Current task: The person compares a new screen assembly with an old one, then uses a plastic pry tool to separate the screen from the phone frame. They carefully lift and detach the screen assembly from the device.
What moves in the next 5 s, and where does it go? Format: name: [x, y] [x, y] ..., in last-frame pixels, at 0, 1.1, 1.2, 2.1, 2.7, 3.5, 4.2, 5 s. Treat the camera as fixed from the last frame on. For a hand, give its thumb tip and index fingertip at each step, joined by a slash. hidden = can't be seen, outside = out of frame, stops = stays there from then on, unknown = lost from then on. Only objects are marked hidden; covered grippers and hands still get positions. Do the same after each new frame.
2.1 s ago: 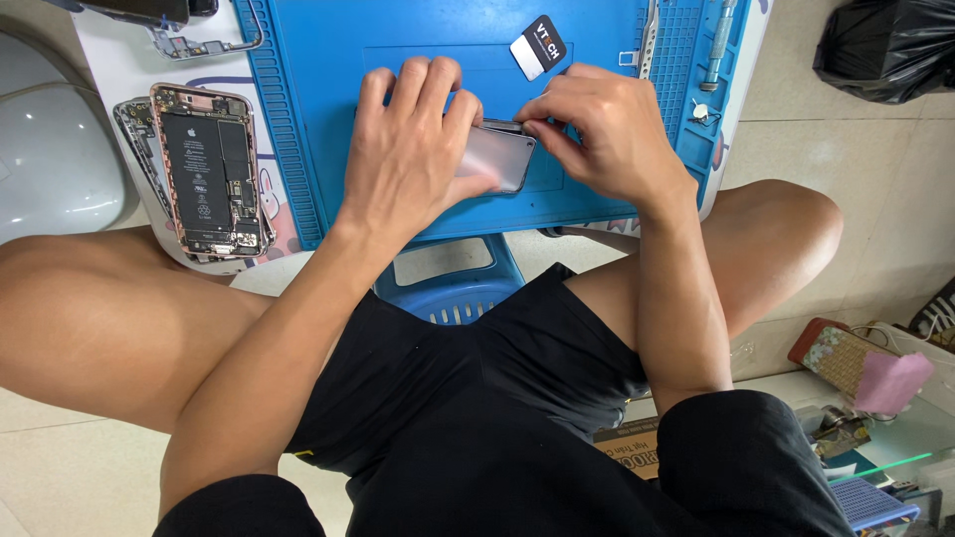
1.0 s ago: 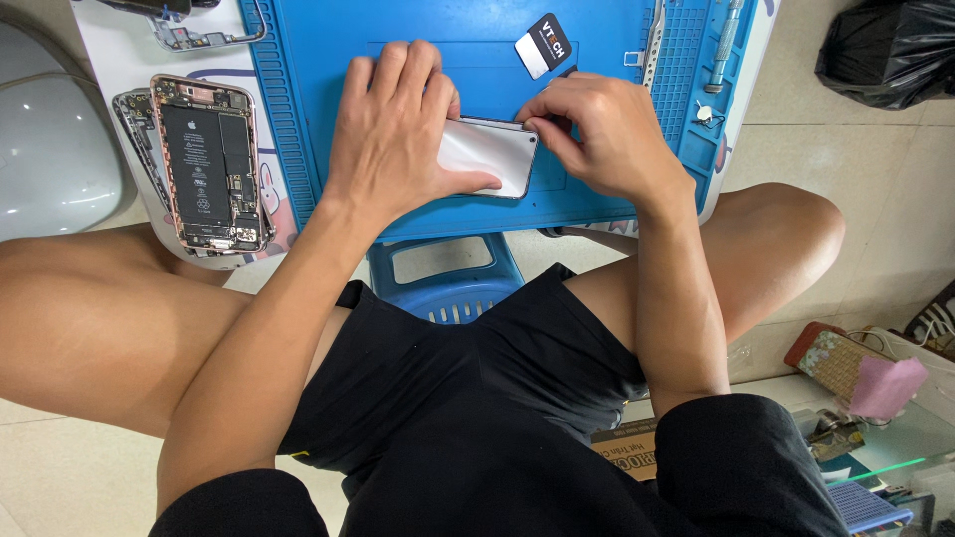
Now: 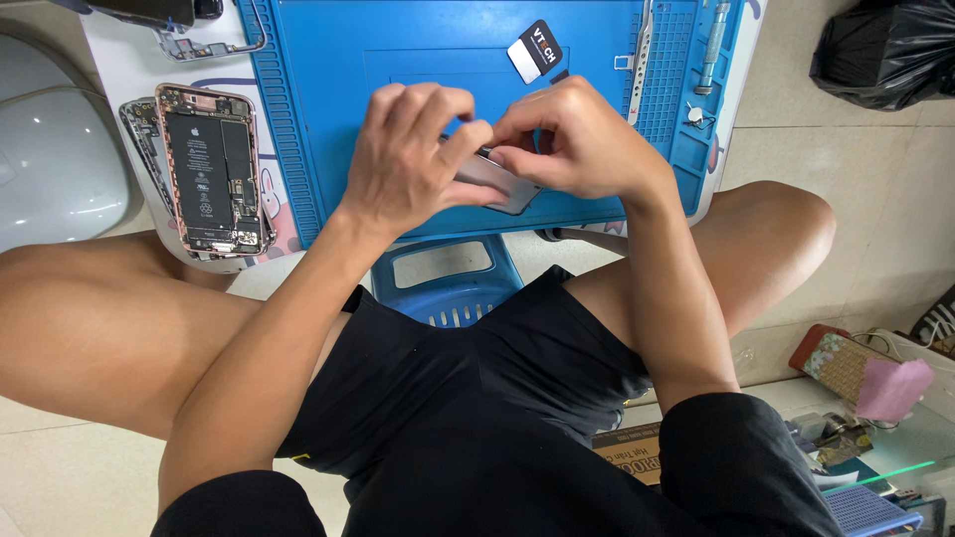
phone with white screen assembly: [472, 169] [454, 103] [456, 104] [459, 102] [458, 109] stops
left hand: [510, 208]/[481, 128] [470, 139]/[456, 69] [473, 143]/[458, 74] [466, 147]/[455, 106] [464, 152]/[453, 118] [470, 155]/[454, 128] [470, 154]/[455, 125] [473, 151]/[460, 132]
right hand: [499, 151]/[504, 166] [467, 153]/[479, 151] [473, 156]/[481, 151] [483, 136]/[487, 140] [484, 141]/[492, 148] [489, 143]/[489, 147] [500, 143]/[493, 147] [502, 144]/[487, 153]

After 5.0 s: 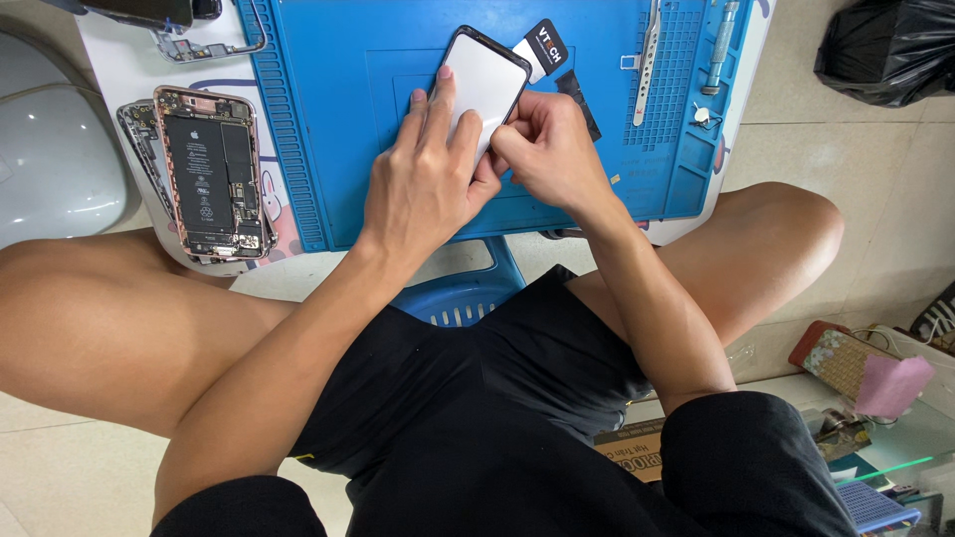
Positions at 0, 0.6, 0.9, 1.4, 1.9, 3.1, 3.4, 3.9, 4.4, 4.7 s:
left hand: [479, 151]/[465, 131] [471, 148]/[477, 129] [474, 137]/[491, 110] [476, 136]/[478, 132] [477, 136]/[489, 123] [482, 133]/[489, 122] [478, 129]/[487, 118] [489, 135]/[494, 124] [492, 146]/[477, 96] [484, 138]/[470, 88]
right hand: [509, 144]/[493, 153] [507, 146]/[495, 153] [507, 147]/[489, 152] [508, 145]/[493, 154] [495, 134]/[496, 150] [494, 129]/[488, 133] [490, 127]/[492, 138] [502, 125]/[505, 143] [510, 128]/[502, 145] [509, 113]/[506, 123]

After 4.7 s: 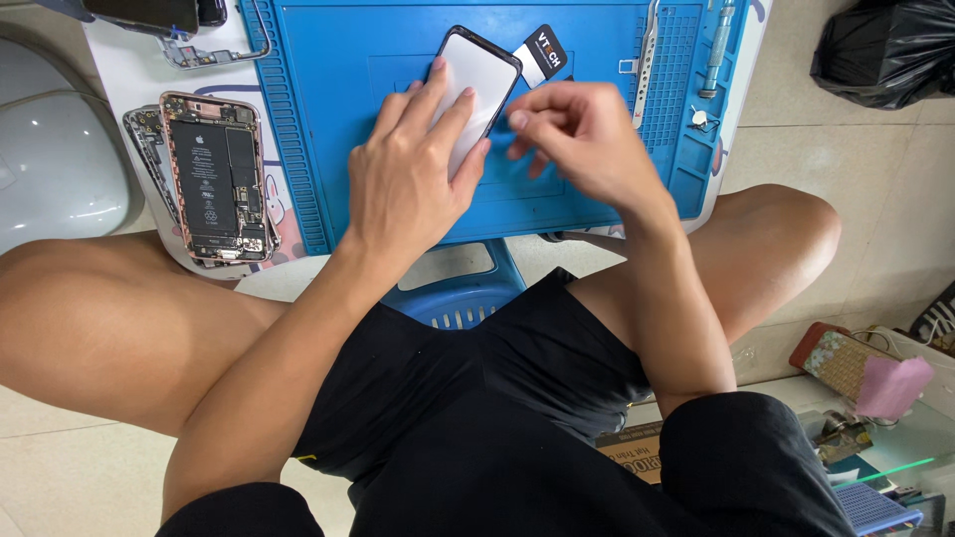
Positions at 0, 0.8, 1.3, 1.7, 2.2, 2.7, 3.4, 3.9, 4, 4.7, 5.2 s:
thin black plastic pry strip: [567, 94] [571, 99] [575, 100] [604, 121] [518, 142] [508, 145] [500, 145] [531, 134] [531, 134] [537, 126] [541, 119]
left hand: [484, 142]/[471, 93] [482, 144]/[476, 107] [484, 144]/[475, 106] [485, 143]/[478, 105] [486, 143]/[475, 102] [486, 157]/[468, 111] [486, 156]/[467, 109] [485, 150]/[472, 114] [484, 152]/[472, 116] [483, 152]/[479, 121] [481, 150]/[479, 123]
right hand: [509, 117]/[506, 127] [576, 115]/[583, 108] [574, 117]/[589, 111] [568, 118]/[580, 121] [521, 139]/[515, 153] [517, 140]/[514, 159] [507, 137]/[507, 159] [502, 120]/[497, 140] [502, 118]/[498, 138] [508, 105]/[503, 124] [512, 104]/[505, 120]

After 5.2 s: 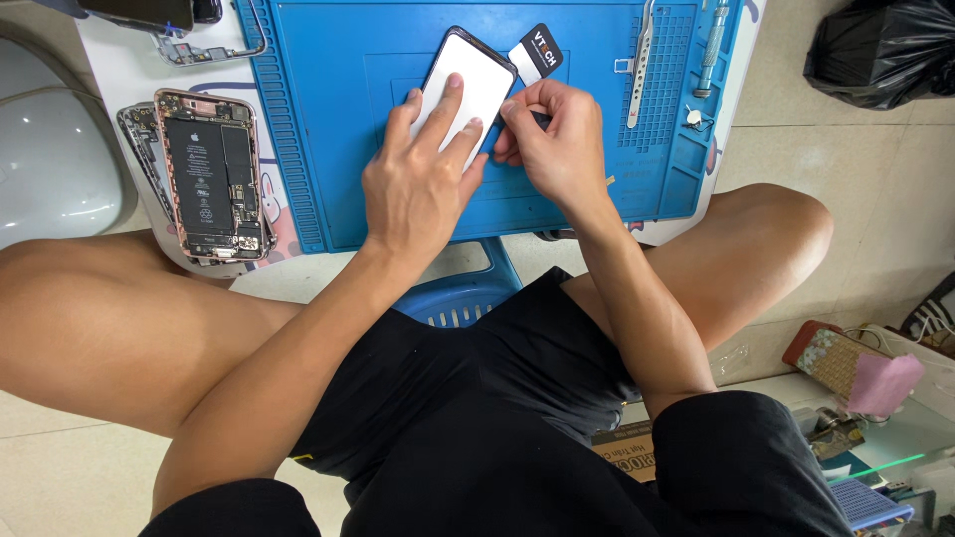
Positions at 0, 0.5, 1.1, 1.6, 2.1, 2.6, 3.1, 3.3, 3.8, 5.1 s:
phone with white screen assembly: [454, 112] [452, 111] [453, 116] [447, 130] [439, 144] stops
thin black plastic pry strip: [537, 119] [539, 115] [509, 121] [533, 127] [521, 134] [523, 135] [523, 133] [522, 131] [527, 129] [536, 115]
left hand: [478, 150]/[476, 123] [478, 152]/[475, 121] [472, 141]/[463, 124] [484, 132]/[464, 36] [485, 132]/[462, 64] [487, 137]/[464, 71] [486, 138]/[467, 73] [486, 135]/[466, 74] [484, 137]/[462, 68] [501, 153]/[477, 68]
right hand: [508, 104]/[502, 120] [510, 99]/[503, 118] [509, 110]/[507, 137] [505, 117]/[501, 140] [490, 120]/[490, 141] [496, 118]/[490, 141] [494, 116]/[488, 135] [495, 116]/[489, 134] [492, 117]/[488, 129] [511, 106]/[508, 123]

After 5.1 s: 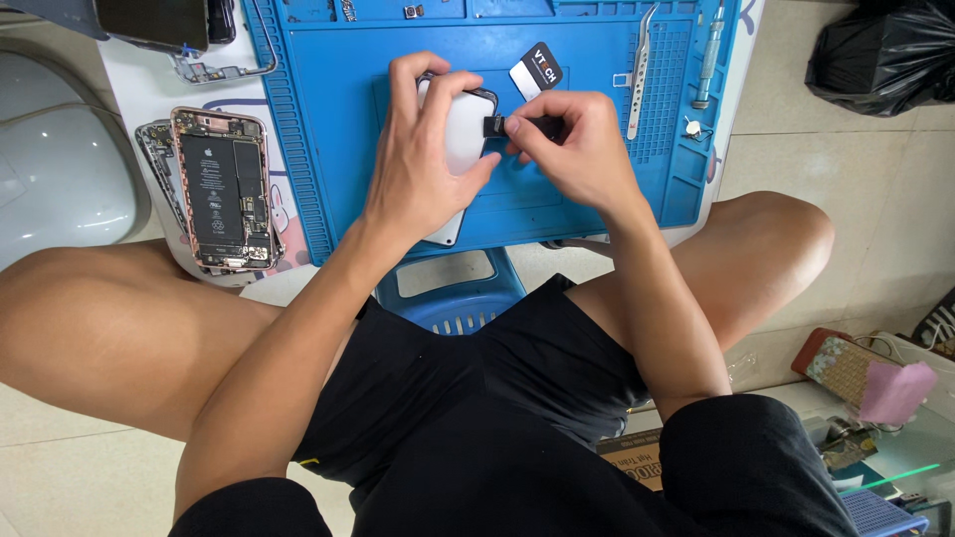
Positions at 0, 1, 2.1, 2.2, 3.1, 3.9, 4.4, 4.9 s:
thin black plastic pry strip: [534, 128] [549, 124] [547, 95] [553, 88] [588, 68] stops
tiny metal phone part: hidden [500, 116] [482, 102] [475, 97] [437, 83] [378, 29] stops
left hand: [500, 165]/[476, 84] [497, 141]/[479, 92] [480, 107]/[483, 106] [473, 105]/[477, 92] [443, 95]/[459, 87] [421, 91]/[393, 83] [479, 180]/[452, 114] [445, 170]/[445, 140]
right hand: [510, 120]/[507, 136] [516, 111]/[512, 113] [536, 91]/[536, 66] [543, 84]/[542, 68] [458, 193]/[448, 124] [463, 173]/[488, 98] [511, 124]/[506, 117] [515, 119]/[505, 121]

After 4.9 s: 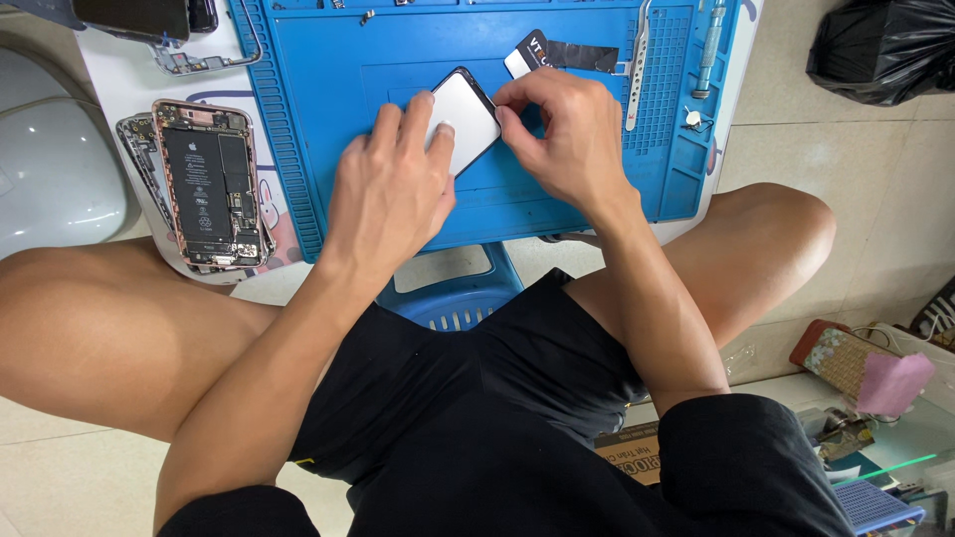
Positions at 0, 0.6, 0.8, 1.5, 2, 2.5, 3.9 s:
phone with white screen assembly: [430, 145] [430, 148] [439, 132] [486, 88] [472, 80] [457, 82] [523, 134]
left hand: [438, 164]/[438, 133] [420, 225]/[421, 123] [423, 199]/[413, 109] [466, 135]/[400, 38] [437, 108]/[438, 84] [434, 109]/[416, 86] [522, 196]/[509, 187]
right hand: [509, 110]/[499, 112] [519, 111]/[509, 116] [541, 99]/[531, 104] [478, 155]/[493, 62] [462, 156]/[482, 63] [446, 168]/[470, 75] [527, 182]/[539, 137]

